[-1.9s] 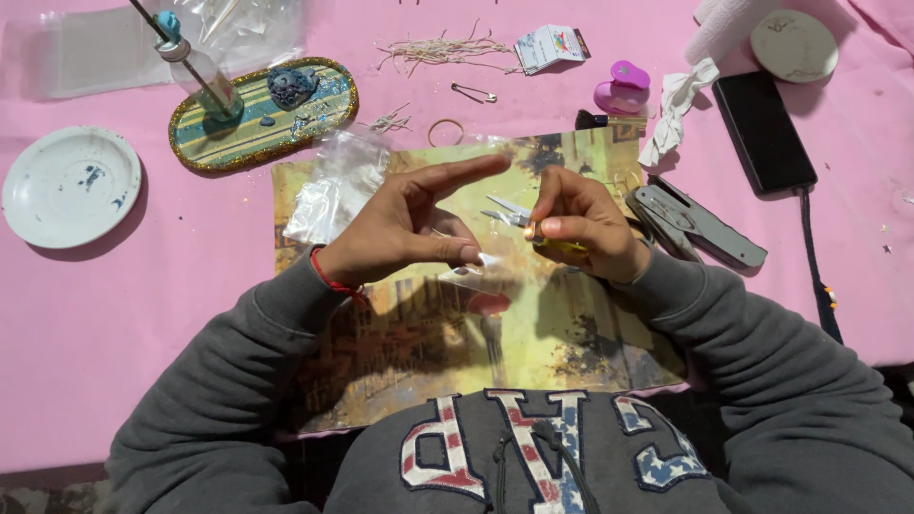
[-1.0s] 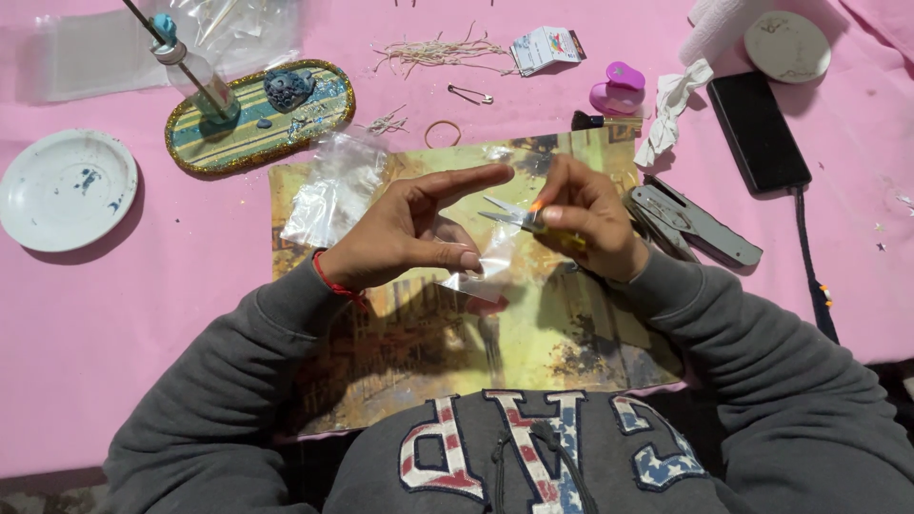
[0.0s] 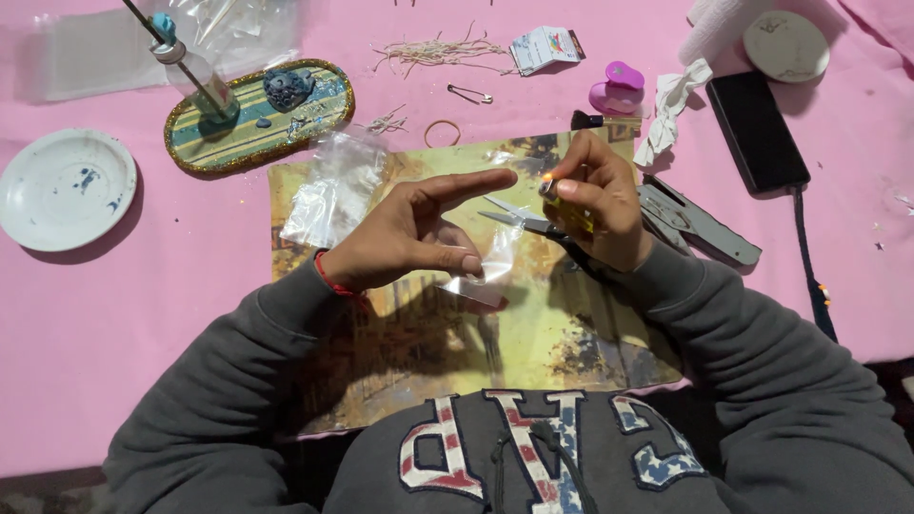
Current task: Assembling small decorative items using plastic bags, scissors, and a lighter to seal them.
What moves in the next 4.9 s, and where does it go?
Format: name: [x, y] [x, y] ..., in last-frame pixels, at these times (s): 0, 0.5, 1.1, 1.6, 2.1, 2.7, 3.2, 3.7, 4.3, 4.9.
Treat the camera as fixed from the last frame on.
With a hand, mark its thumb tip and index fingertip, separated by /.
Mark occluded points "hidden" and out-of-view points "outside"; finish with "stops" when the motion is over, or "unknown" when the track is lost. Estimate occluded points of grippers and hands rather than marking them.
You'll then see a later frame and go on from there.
yellow lighter: [564, 206] [529, 263] [523, 266] [542, 250] [574, 189] [562, 181] [546, 221] [545, 185] [562, 202] [528, 258]
small clear plastic bag: [491, 236] [480, 219] [477, 213] [482, 219] [498, 238] [496, 228] [496, 239] [492, 216] [468, 198] [465, 195]
left hand: [478, 264]/[504, 172] [473, 252]/[494, 155] [470, 237]/[485, 145] [474, 246]/[492, 154] [483, 268]/[508, 180] [490, 257]/[504, 175] [498, 247]/[500, 186] [494, 226]/[442, 117] [467, 223]/[474, 154] [467, 226]/[471, 146]
right hand: [562, 183]/[559, 173] [530, 252]/[525, 244] [523, 259]/[518, 250] [540, 228]/[532, 221] [574, 163]/[570, 153] [523, 186]/[526, 190] [496, 236]/[494, 207] [506, 202]/[520, 191] [555, 181]/[539, 172] [527, 249]/[518, 240]

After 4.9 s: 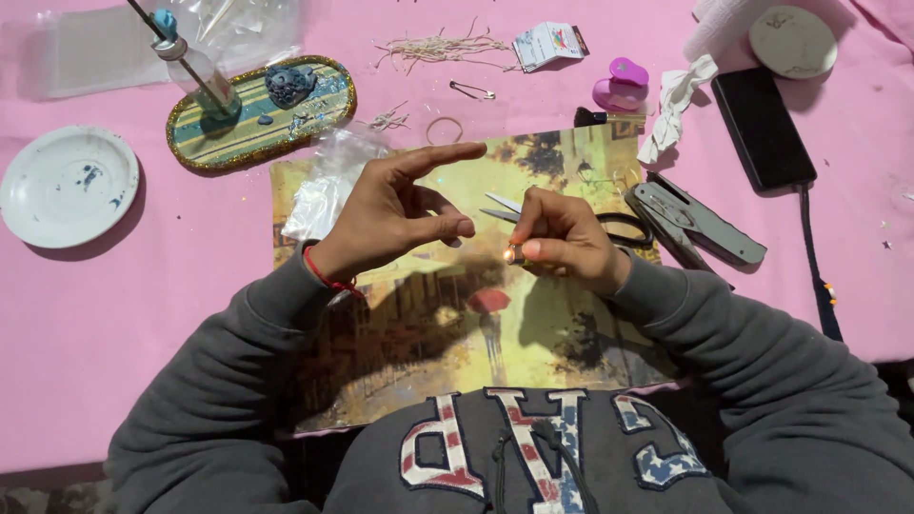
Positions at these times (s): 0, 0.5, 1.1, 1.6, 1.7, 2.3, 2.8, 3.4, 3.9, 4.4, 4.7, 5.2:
yellow lighter: [528, 257] [551, 218] [525, 268] [549, 228] [554, 219] [578, 186] [571, 205] [569, 210] [564, 213] [558, 230] [573, 203] [554, 232]
small clear plastic bag: [466, 194] [481, 212] [470, 201] [480, 218] [484, 224] [501, 245] [499, 242] [498, 243] [498, 241] [491, 234] [499, 248] [489, 229]
left hand: [467, 225]/[471, 145] [474, 244]/[486, 170] [466, 234]/[475, 158] [475, 250]/[488, 173] [479, 256]/[491, 180] [485, 275]/[506, 202] [482, 272]/[503, 199] [484, 275]/[505, 199] [483, 274]/[504, 198] [475, 267]/[496, 191] [482, 280]/[504, 207] [476, 263]/[494, 186]
right hand: [527, 248]/[519, 239] [551, 195]/[543, 186] [523, 260]/[516, 250] [548, 212]/[539, 204] [555, 201]/[547, 193] [582, 165]/[578, 157] [573, 185]/[568, 176] [571, 190]/[565, 179] [564, 193]/[559, 180] [555, 210]/[550, 200] [576, 183]/[571, 172] [553, 213]/[549, 203]

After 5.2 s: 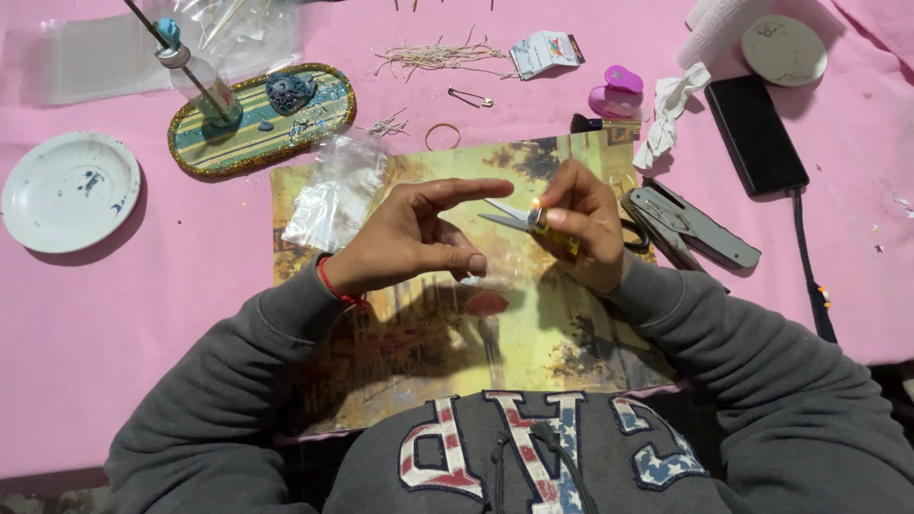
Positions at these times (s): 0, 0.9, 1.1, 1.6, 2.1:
yellow lighter: [554, 233] [543, 179] [544, 189] hidden hidden
small clear plastic bag: [490, 230] [455, 182] [478, 219] [476, 202] [482, 229]
left hand: [477, 264]/[495, 187] [459, 218]/[464, 141] [474, 250]/[494, 178] [467, 228]/[457, 196] [462, 241]/[462, 225]
right hand: [553, 214]/[549, 203] [536, 192]/[539, 166] [524, 165]/[527, 147] [497, 174]/[502, 179] [495, 202]/[496, 162]

